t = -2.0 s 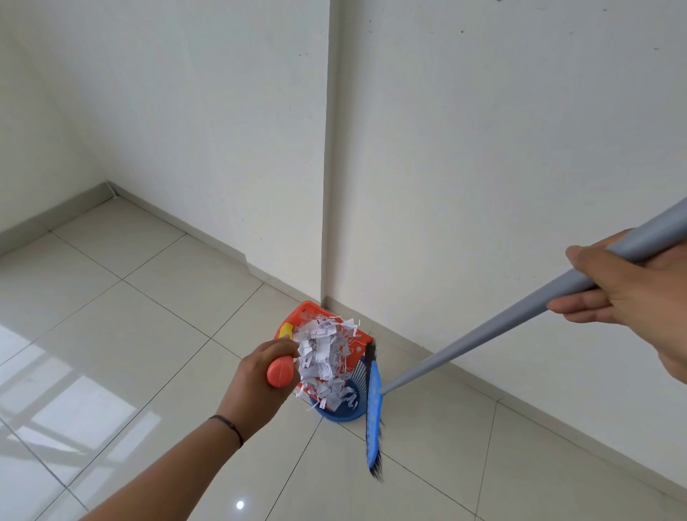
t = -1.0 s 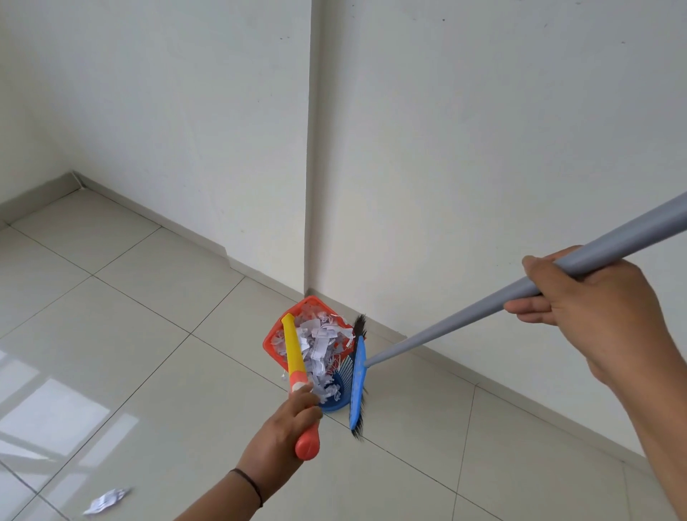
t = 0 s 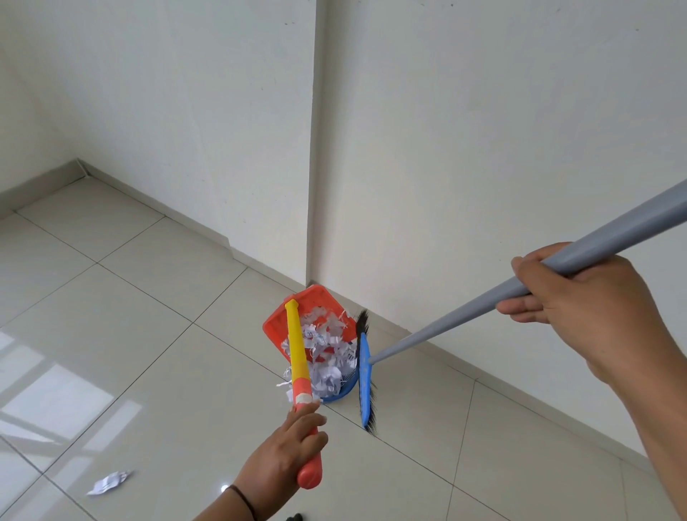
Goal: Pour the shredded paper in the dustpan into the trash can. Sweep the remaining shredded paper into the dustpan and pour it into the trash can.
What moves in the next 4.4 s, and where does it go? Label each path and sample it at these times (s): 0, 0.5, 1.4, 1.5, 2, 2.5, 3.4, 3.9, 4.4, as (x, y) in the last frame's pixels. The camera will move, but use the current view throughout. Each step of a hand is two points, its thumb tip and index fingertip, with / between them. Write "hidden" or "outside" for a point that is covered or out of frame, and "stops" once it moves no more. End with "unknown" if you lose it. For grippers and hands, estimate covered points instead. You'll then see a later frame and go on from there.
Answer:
red dustpan with yellow handle: (304, 328) (310, 325) (318, 331) (321, 332) (336, 335) (344, 347) (290, 367) outside outside
blue broom with gray handle: (485, 302) (490, 301) (532, 327) (529, 328) (585, 380) (633, 398) (536, 315) (453, 346) (401, 434)
bunch of shredded white paper: (325, 353) (327, 378) stops
left hand: (318, 473)/(328, 448) (319, 481)/(330, 465) (324, 485)/(337, 461) (328, 484)/(342, 463) (355, 487)/(367, 473) (365, 508)/(377, 496) (266, 434)/(262, 427) outside outside
right hand: (513, 259)/(508, 262) (514, 254)/(509, 254) (606, 263)/(610, 267) (579, 280)/(568, 273) (588, 344)/(583, 344) outside/(643, 327) (511, 323)/(510, 330) (436, 373)/(439, 381) (372, 461)/(372, 481)

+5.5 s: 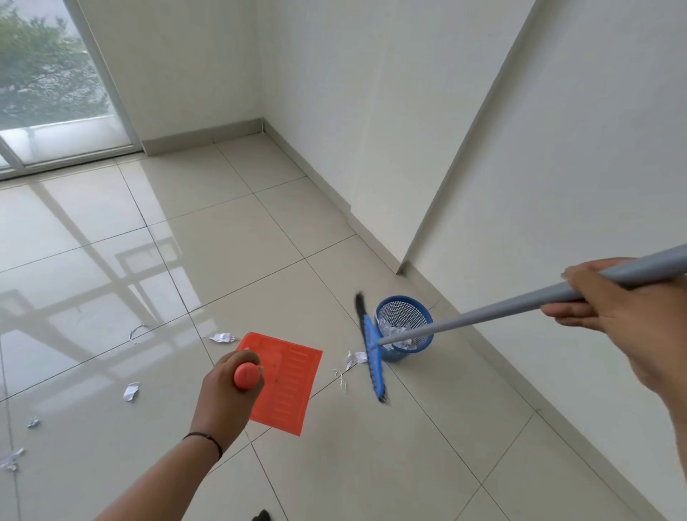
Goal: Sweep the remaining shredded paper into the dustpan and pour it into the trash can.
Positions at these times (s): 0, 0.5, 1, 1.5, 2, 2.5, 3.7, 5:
red dustpan with yellow handle: (279, 381) (337, 403) (369, 406) (370, 410) (372, 400) (309, 418) (122, 435) outside
blue broom with gray handle: (505, 307) (544, 274) (600, 242) (590, 314) (645, 290) (492, 309) (335, 309) (151, 255)
left hand: (260, 377)/(263, 371) (316, 395)/(322, 388) (345, 401)/(354, 395) (348, 405)/(356, 399) (347, 394)/(356, 390) (288, 417)/(293, 409) (112, 447)/(108, 440) outside
right hand: (571, 273)/(565, 280) (534, 265)/(538, 271) (611, 218)/(618, 225) (597, 303)/(601, 308) outside (466, 310)/(471, 321) (325, 312)/(325, 319) (146, 251)/(145, 257)

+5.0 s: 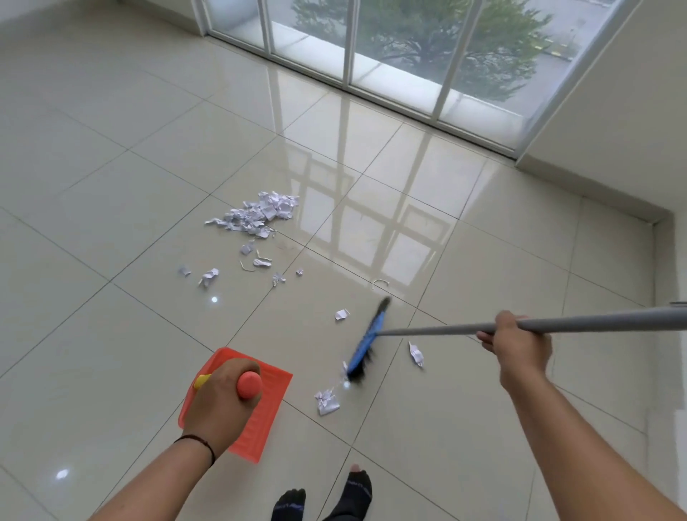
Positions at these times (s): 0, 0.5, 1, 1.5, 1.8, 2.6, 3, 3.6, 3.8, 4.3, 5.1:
red dustpan with yellow handle: (245, 402) (285, 390) (315, 362) (257, 346) (198, 319) (157, 274) (224, 224) (219, 207) (195, 220) (119, 254) (38, 206)
blue broom with gray handle: (505, 328) (555, 277) (510, 291) (471, 293) (416, 315) (376, 186) (413, 151) (329, 89) (308, 82) (249, 128) (163, 88)
left hand: (253, 389)/(260, 384) (291, 371)/(299, 364) (308, 352)/(313, 344) (256, 325)/(259, 314) (197, 303)/(195, 294) (163, 254)/(157, 244) (218, 220)/(217, 208) (212, 204)/(210, 193) (197, 208)/(194, 196) (133, 233)/(129, 216) (50, 189)/(45, 175)
right hand: (503, 319)/(499, 324) (565, 255)/(553, 274) (506, 282)/(499, 290) (457, 292)/(452, 309) (411, 314)/(400, 323) (378, 170)/(374, 183) (403, 152)/(402, 162) (326, 86)/(325, 91) (306, 75)/(306, 83) (238, 161)/(237, 160) (152, 103)/(151, 104)

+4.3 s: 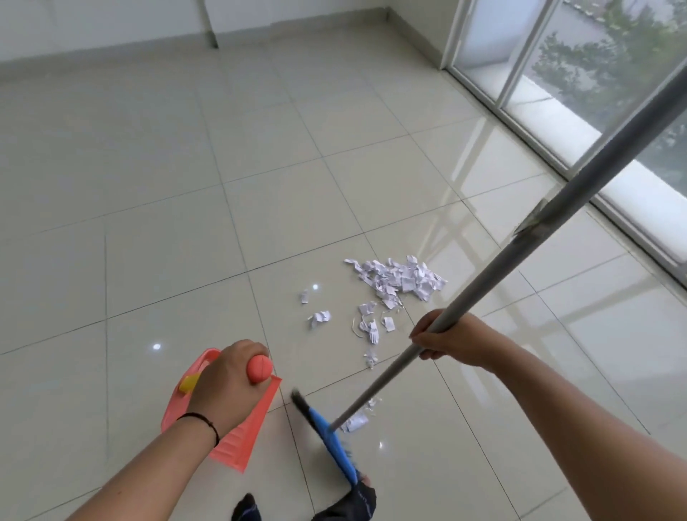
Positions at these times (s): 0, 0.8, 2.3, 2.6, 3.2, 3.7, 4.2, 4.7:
red dustpan with yellow handle: (234, 417) (204, 297) (318, 240) (325, 234) (322, 178) (316, 148) (329, 159) (350, 169)
blue broom with gray handle: (456, 309) (384, 209) (487, 160) (523, 122) (529, 117) (478, 132) (458, 116) (445, 110)
bunch of shredded white paper: (398, 279) (398, 279) (394, 260) (389, 246) (389, 246) (380, 232) (372, 223) (363, 220)
left hand: (263, 376)/(267, 370) (225, 273)/(226, 265) (315, 235)/(322, 220) (317, 214)/(324, 203) (317, 163)/(313, 152) (312, 138)/(313, 130) (326, 153)/(328, 147) (348, 165)/(348, 159)
right hand: (419, 340)/(417, 340) (362, 219)/(360, 220) (466, 189)/(457, 188) (512, 134)/(504, 129) (512, 125)/(508, 124) (462, 136)/(461, 146) (451, 118)/(446, 122) (434, 111)/(430, 115)

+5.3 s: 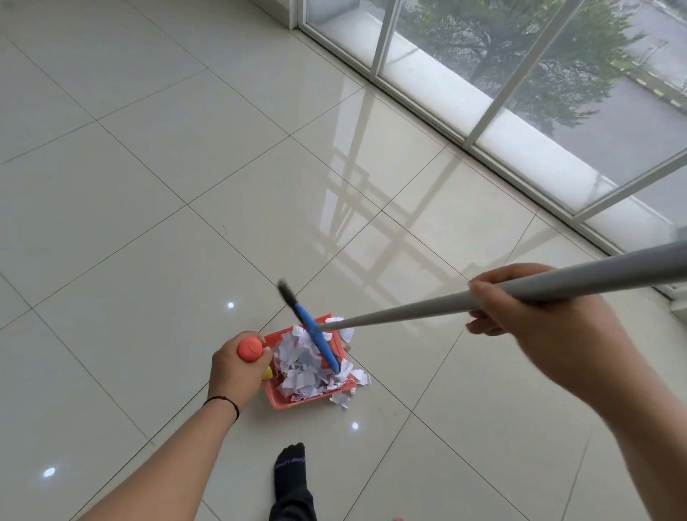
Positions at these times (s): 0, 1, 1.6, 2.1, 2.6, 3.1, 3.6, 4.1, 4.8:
red dustpan with yellow handle: (303, 365) (241, 382) (253, 377) (233, 384) (241, 390) (234, 398) (229, 428) (237, 459) (141, 520)
blue broom with gray handle: (467, 301) (390, 327) (467, 262) (462, 295) (412, 309) (384, 316) (441, 371) (462, 431) outside
bunch of shredded white paper: (304, 364) (261, 376) (270, 372) (252, 381) (267, 382) (262, 384) (253, 401) (247, 408) (216, 443)
left hand: (265, 354)/(265, 349) (214, 380)/(216, 373) (224, 373)/(223, 365) (208, 381)/(210, 370) (218, 386)/(220, 374) (203, 394)/(202, 385) (201, 428)/(204, 419) (206, 458)/(206, 449) (115, 518)/(114, 517)
right hand: (471, 286)/(466, 294) (373, 320)/(371, 324) (479, 246)/(470, 239) (456, 288)/(453, 296) (405, 301)/(398, 313) (394, 290)/(389, 301) (442, 357)/(433, 374) (485, 412)/(473, 425) (360, 511)/outside

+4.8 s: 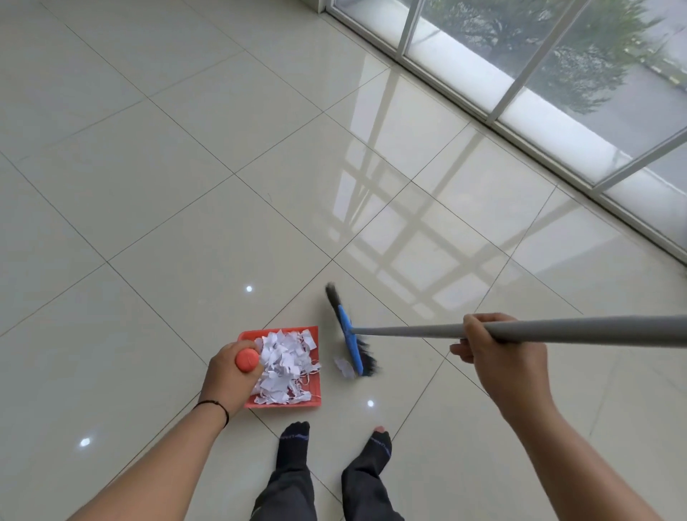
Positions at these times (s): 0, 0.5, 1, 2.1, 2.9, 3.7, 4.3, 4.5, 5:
red dustpan with yellow handle: (279, 367) (270, 373) (295, 332) outside hidden hidden hidden hidden hidden
blue broom with gray handle: (488, 331) (441, 300) (585, 264) hidden hidden hidden hidden hidden hidden
bunch of shredded white paper: (283, 367) (272, 372) (299, 333) outside hidden hidden hidden hidden hidden
left hand: (258, 366)/(263, 360) (231, 360)/(231, 351) (233, 321)/(229, 307) outside unknown
right hand: (472, 318)/(464, 327) (456, 278)/(446, 288) (631, 223)/(614, 242) outside unknown

